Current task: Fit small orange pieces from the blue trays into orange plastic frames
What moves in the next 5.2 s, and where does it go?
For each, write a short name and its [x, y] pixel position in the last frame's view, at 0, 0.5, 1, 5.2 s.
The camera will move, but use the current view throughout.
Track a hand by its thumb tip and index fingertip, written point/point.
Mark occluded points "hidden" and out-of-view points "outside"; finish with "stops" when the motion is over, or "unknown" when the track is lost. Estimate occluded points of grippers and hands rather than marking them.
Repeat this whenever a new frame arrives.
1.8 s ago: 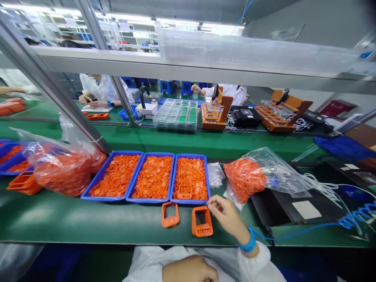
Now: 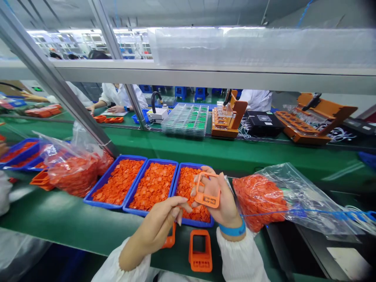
orange plastic frame: [209, 190] [196, 187] [200, 182] [249, 193]
left hand: [177, 210]/[188, 203] [191, 202]/[192, 205] [197, 198]/[195, 190] unknown
right hand: [220, 171]/[203, 169] [213, 175]/[195, 173] [218, 173]/[200, 170] [253, 190]/[254, 170]

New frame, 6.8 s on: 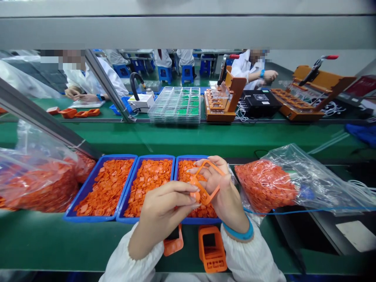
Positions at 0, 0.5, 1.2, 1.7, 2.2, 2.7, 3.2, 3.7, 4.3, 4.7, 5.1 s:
orange plastic frame: [207, 182] [206, 186] [201, 190] [200, 192] [202, 189] [200, 189] [159, 234] [170, 235] [211, 247] [212, 250] [190, 239]
small orange button piece: [196, 197] [198, 200] [200, 205] hidden hidden hidden hidden hidden hidden hidden hidden
left hand: [200, 201]/[194, 205] [200, 207]/[202, 210] [199, 210]/[203, 214] [204, 217]/[208, 219] [204, 209]/[209, 204] [198, 205]/[206, 204] [168, 254]/[170, 246] [178, 250]/[179, 243] outside/[212, 268] [217, 279]/[217, 275] [178, 260]/[184, 259]
right hand: [227, 172]/[209, 160] [222, 183]/[205, 171] [221, 173]/[198, 173] [217, 170]/[194, 178] [223, 168]/[202, 177] [220, 174]/[204, 178] [203, 187]/[189, 170] [226, 174]/[214, 165] [219, 178]/[209, 169] [212, 187]/[202, 180] outside/[163, 233]

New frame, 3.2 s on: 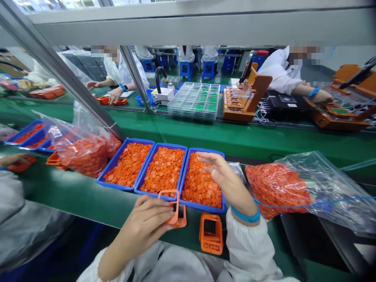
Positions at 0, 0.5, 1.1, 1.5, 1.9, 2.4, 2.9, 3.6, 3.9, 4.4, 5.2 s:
orange plastic frame: [169, 207] [176, 213] [211, 231] [212, 233] [195, 213] [207, 196] [208, 186] [217, 176] [217, 174] [212, 174] [206, 181]
left hand: [174, 223]/[176, 218] [181, 227]/[183, 222] [211, 261]/[210, 248] [214, 256]/[214, 254] [182, 229]/[187, 230] [142, 165]/[139, 163] [146, 161]/[147, 159] [194, 168]/[195, 170] [187, 160]/[189, 161] [194, 164]/[192, 167] [197, 165]/[199, 174]
right hand: [212, 172]/[201, 158] [236, 164]/[225, 156] [228, 166]/[219, 159] [221, 173]/[212, 167] [188, 240]/[174, 202] [198, 201]/[197, 183] [202, 189]/[203, 172] [206, 209]/[223, 174] [206, 201]/[223, 172] [194, 198]/[214, 176] [185, 199]/[208, 186]

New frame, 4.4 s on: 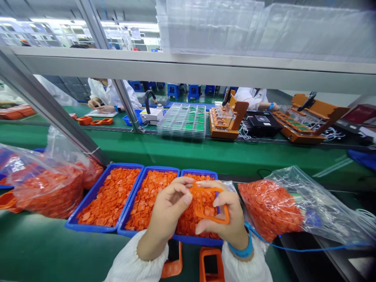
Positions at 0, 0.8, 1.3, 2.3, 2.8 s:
orange plastic frame: [210, 204] [205, 213] [223, 202] [217, 198] [217, 198]
left hand: [191, 193]/[188, 196] [194, 194]/[196, 204] [160, 201]/[168, 190] [191, 196]/[195, 194] [193, 198]/[195, 192]
right hand: [194, 237]/[214, 207] [183, 239]/[208, 219] [218, 237]/[230, 200] [212, 230]/[222, 194] [216, 231]/[221, 191]

